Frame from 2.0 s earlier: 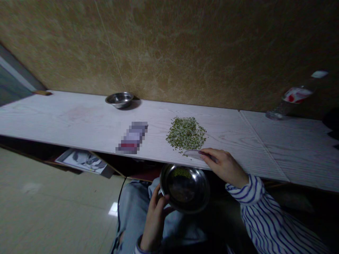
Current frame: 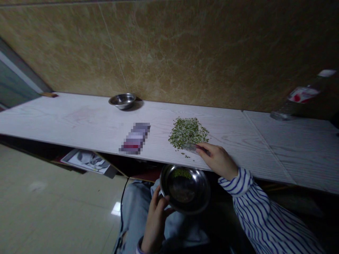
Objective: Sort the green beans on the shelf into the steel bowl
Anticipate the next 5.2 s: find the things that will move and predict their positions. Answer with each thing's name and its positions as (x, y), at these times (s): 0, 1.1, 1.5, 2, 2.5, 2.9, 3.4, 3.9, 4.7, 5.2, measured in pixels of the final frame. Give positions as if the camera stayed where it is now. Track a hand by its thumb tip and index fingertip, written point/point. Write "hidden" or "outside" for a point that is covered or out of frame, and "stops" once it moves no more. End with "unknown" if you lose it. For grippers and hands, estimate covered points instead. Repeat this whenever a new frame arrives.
large steel bowl: (185, 189) (184, 189) (183, 189) (177, 185) (177, 185) (178, 186) (174, 186) (177, 186) (180, 187) (179, 188)
small knife with red handle: (195, 147) (193, 151) (193, 149) (192, 147) (192, 147) (191, 149) (187, 149) (189, 156) (183, 162) (183, 160)
left hand: (165, 193)/(162, 183) (165, 193)/(162, 184) (165, 193)/(162, 183) (159, 192)/(156, 184) (159, 192)/(155, 183) (160, 192)/(156, 183) (157, 193)/(152, 182) (158, 194)/(155, 183) (162, 194)/(159, 182) (161, 198)/(157, 184)
right hand: (198, 149)/(193, 147) (197, 152)/(192, 149) (196, 150)/(191, 148) (195, 148)/(190, 146) (195, 149)/(190, 147) (195, 149)/(190, 147) (190, 149)/(185, 147) (193, 155)/(188, 154) (187, 164)/(182, 163) (186, 161)/(182, 160)

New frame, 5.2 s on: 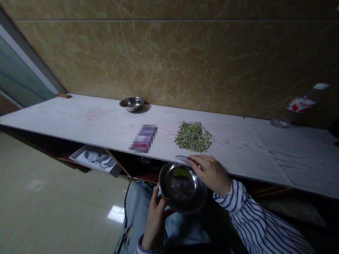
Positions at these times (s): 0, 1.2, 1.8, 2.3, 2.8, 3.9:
large steel bowl: (183, 187) (187, 185) (175, 184) (179, 185) stops
small knife with red handle: (188, 159) (195, 133) (183, 132) (181, 129) (182, 131) (182, 133)
left hand: (167, 195)/(162, 182) (171, 189)/(165, 181) (152, 174)/(157, 168) (156, 175)/(162, 174) (156, 173)/(160, 168) (154, 173)/(160, 169)
right hand: (191, 161)/(187, 160) (196, 135)/(192, 133) (186, 133)/(182, 131) (184, 130)/(180, 128) (184, 131)/(179, 130) (184, 133)/(179, 132)

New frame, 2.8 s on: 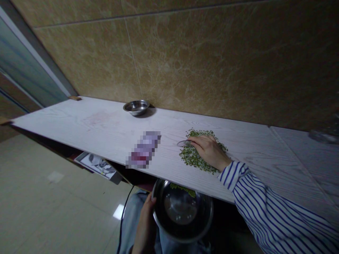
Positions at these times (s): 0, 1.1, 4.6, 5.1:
small knife with red handle: (189, 142) (189, 144) (192, 160) (190, 168)
right hand: (191, 143)/(186, 141) (192, 145)/(186, 144) (195, 162)/(190, 157) (192, 172)/(186, 165)

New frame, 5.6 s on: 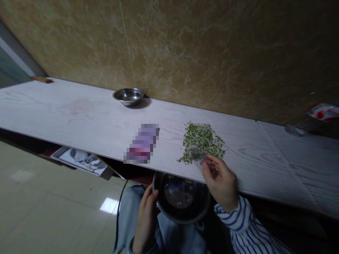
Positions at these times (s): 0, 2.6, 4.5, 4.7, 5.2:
large steel bowl: (182, 196) hidden (179, 194) (177, 193) (171, 192)
small knife with red handle: (203, 158) (192, 160) (187, 157) (187, 158) (182, 162)
right hand: (204, 164)/(204, 157) (193, 165)/(189, 157) (192, 161)/(186, 156) (192, 161)/(186, 157) (187, 164)/(181, 163)

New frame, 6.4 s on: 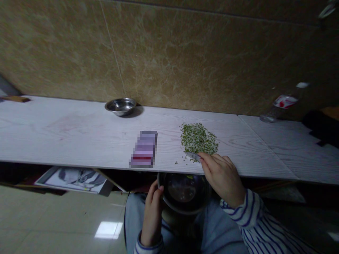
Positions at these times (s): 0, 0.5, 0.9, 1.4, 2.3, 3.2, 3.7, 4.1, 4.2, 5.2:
large steel bowl: (184, 192) (184, 192) (185, 192) (184, 191) (179, 192) (190, 203) (193, 203) (193, 202) (194, 203) (200, 204)
small knife with red handle: (198, 157) (198, 161) (197, 162) (193, 158) (181, 170) (220, 166) (215, 165) (202, 160) (202, 158) (207, 153)
left hand: (161, 184)/(163, 178) (161, 184)/(164, 179) (162, 185)/(164, 180) (161, 185)/(163, 178) (156, 189)/(158, 182) (166, 198)/(168, 188) (168, 197)/(172, 189) (167, 196)/(169, 187) (168, 196)/(168, 189) (174, 197)/(174, 189)
right hand: (202, 160)/(197, 157) (204, 164)/(198, 161) (202, 164)/(197, 160) (198, 161)/(192, 158) (187, 171)/(181, 170) (227, 170)/(221, 165) (221, 167)/(214, 163) (207, 161)/(201, 158) (207, 159)/(201, 155) (212, 155)/(205, 151)

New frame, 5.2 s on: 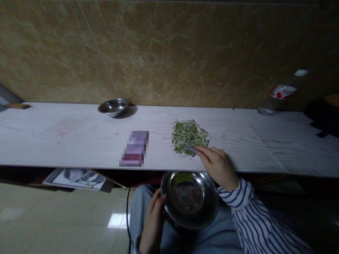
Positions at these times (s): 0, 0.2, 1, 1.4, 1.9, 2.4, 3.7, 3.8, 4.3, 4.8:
large steel bowl: (189, 199) (190, 198) (191, 196) (190, 196) (189, 196) (189, 196) (183, 192) (183, 192) (188, 194) (188, 194)
small knife with red handle: (195, 150) (199, 150) (207, 159) (206, 160) (204, 159) (203, 160) (185, 160) (184, 162) (199, 159) (199, 153)
right hand: (200, 152)/(194, 148) (203, 152)/(197, 147) (212, 163)/(206, 158) (212, 164)/(206, 159) (209, 162)/(203, 157) (207, 163)/(201, 158) (190, 162)/(183, 160) (191, 164)/(183, 163) (205, 161)/(198, 157) (203, 156)/(198, 151)

